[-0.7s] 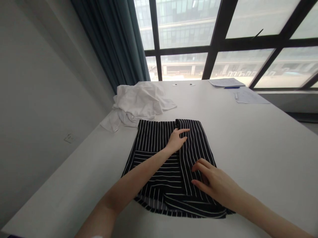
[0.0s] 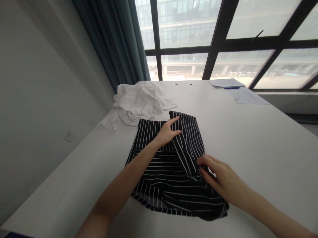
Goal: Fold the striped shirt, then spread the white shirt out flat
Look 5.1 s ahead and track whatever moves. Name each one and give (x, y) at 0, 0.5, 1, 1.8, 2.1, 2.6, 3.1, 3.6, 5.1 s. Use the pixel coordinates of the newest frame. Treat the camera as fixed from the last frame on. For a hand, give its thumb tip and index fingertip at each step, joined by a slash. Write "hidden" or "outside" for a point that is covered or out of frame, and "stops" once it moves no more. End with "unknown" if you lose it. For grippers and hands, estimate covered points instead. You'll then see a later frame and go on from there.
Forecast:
black striped shirt: (175, 167) (157, 165) (158, 167) (165, 166) (166, 167) (167, 168) (170, 169) (170, 170) (187, 166)
left hand: (182, 132)/(180, 117) (144, 139)/(144, 125) (145, 136)/(145, 126) (144, 139)/(144, 129) (145, 132)/(144, 124) (144, 125)/(145, 120) (144, 125)/(147, 121) (151, 125)/(153, 122) (159, 125)/(158, 120)
right hand: (201, 168)/(198, 170) (145, 192)/(142, 189) (175, 191)/(166, 186) (184, 230)/(171, 197) (189, 193)/(178, 184) (178, 120)/(176, 117) (177, 122)/(178, 121) (172, 126)/(168, 122) (196, 122)/(195, 118)

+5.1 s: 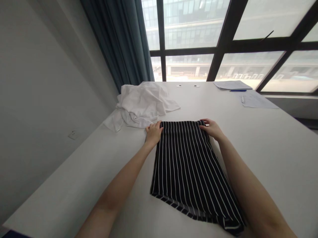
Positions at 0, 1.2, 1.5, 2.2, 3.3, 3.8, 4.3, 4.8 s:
black striped shirt: (190, 172) (188, 168) (188, 168) (189, 168) (188, 167) (186, 166) (190, 161) (185, 152)
left hand: (161, 127)/(161, 122) (176, 154)/(178, 141) (178, 186)/(185, 167) (176, 188)/(183, 168) (172, 184)/(178, 184) (170, 179)/(176, 177) (174, 162)/(165, 167) (176, 134)/(175, 135)
right hand: (200, 126)/(199, 121) (197, 147)/(195, 133) (198, 184)/(191, 163) (208, 183)/(201, 165) (231, 193)/(212, 175) (221, 203)/(207, 192) (233, 176)/(233, 185) (208, 136)/(206, 137)

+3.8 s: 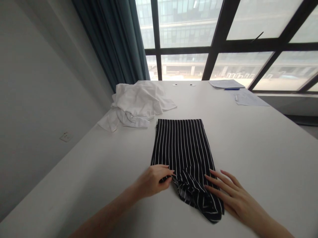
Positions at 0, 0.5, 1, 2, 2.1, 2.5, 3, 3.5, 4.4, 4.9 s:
black striped shirt: (184, 164) (188, 159) (183, 150) stops
left hand: (169, 177)/(174, 176) (172, 160)/(163, 166) (173, 133)/(172, 134) (181, 152)/(183, 142) (180, 151)/(182, 139) (171, 144)/(170, 132) (162, 136)/(161, 135) (163, 134)/(160, 135) (165, 136)/(167, 135) (179, 152)/(180, 141)
right hand: (219, 198)/(205, 188) (230, 171)/(230, 180) (205, 133)/(203, 135) (189, 145)/(186, 135) (188, 145)/(186, 134) (189, 145)/(187, 133) (192, 144)/(188, 134) (205, 132)/(205, 133) (202, 138)/(196, 134) (189, 149)/(182, 141)

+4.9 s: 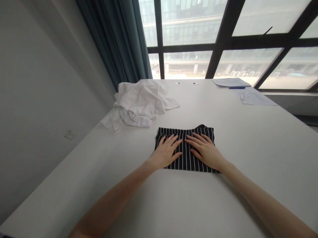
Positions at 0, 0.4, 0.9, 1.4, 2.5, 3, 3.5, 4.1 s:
black striped shirt: (185, 149) (186, 149) (186, 148) (185, 143) (187, 148) stops
left hand: (181, 153)/(182, 141) (178, 149)/(178, 136) (183, 168)/(183, 157) (169, 160)/(181, 154) (148, 146)/(159, 136) (169, 130)/(164, 124) (163, 123)/(167, 124) (162, 124)/(165, 122)
right hand: (191, 149)/(184, 141) (191, 149)/(186, 137) (199, 158)/(196, 153) (205, 160)/(195, 154) (224, 150)/(215, 141) (202, 131)/(202, 133) stops

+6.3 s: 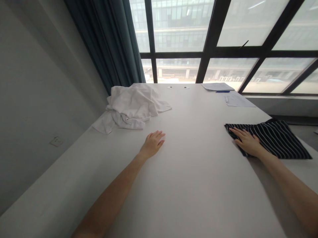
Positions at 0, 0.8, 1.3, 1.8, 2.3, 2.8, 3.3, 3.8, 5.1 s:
white shirt: (139, 102) (139, 102) (139, 102) (139, 103) (140, 106) (140, 106) (140, 105) (139, 104) (153, 118)
crumpled white garment: (116, 120) (116, 120) (115, 119) (119, 121) (116, 126) (113, 124) (122, 106) stops
left hand: (163, 140)/(165, 135) (160, 137)/(163, 132) (137, 129)/(139, 124) (146, 132)/(147, 134) (145, 128)/(146, 117) (130, 125)/(133, 117) (143, 120)/(143, 118) (149, 113)/(150, 112) (150, 132)/(153, 127)
right hand: (235, 138)/(230, 130) (204, 135)/(201, 127) (197, 140)/(192, 134) (197, 139)/(192, 134) (197, 140)/(193, 134) (197, 140)/(193, 134) (197, 139)/(193, 134) (197, 139)/(193, 134) (207, 121)/(205, 122)

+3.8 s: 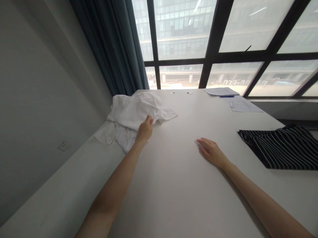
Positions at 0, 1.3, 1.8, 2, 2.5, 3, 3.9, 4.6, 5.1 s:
white shirt: (142, 111) (155, 126) (163, 130) (164, 133) (168, 135) (176, 134) (175, 148) (175, 144) (175, 144)
left hand: (151, 120)/(153, 119) (152, 140)/(155, 134) (154, 138)/(153, 139) (156, 137)/(155, 143) (170, 144)/(168, 144) (163, 141)/(166, 128) (146, 134)/(144, 137) (148, 133)/(150, 132) (148, 134)/(150, 132)
right hand: (200, 147)/(196, 142) (210, 130)/(208, 131) (218, 124)/(217, 125) (215, 129)/(215, 131) (183, 147)/(180, 141) (211, 127)/(210, 130) unknown

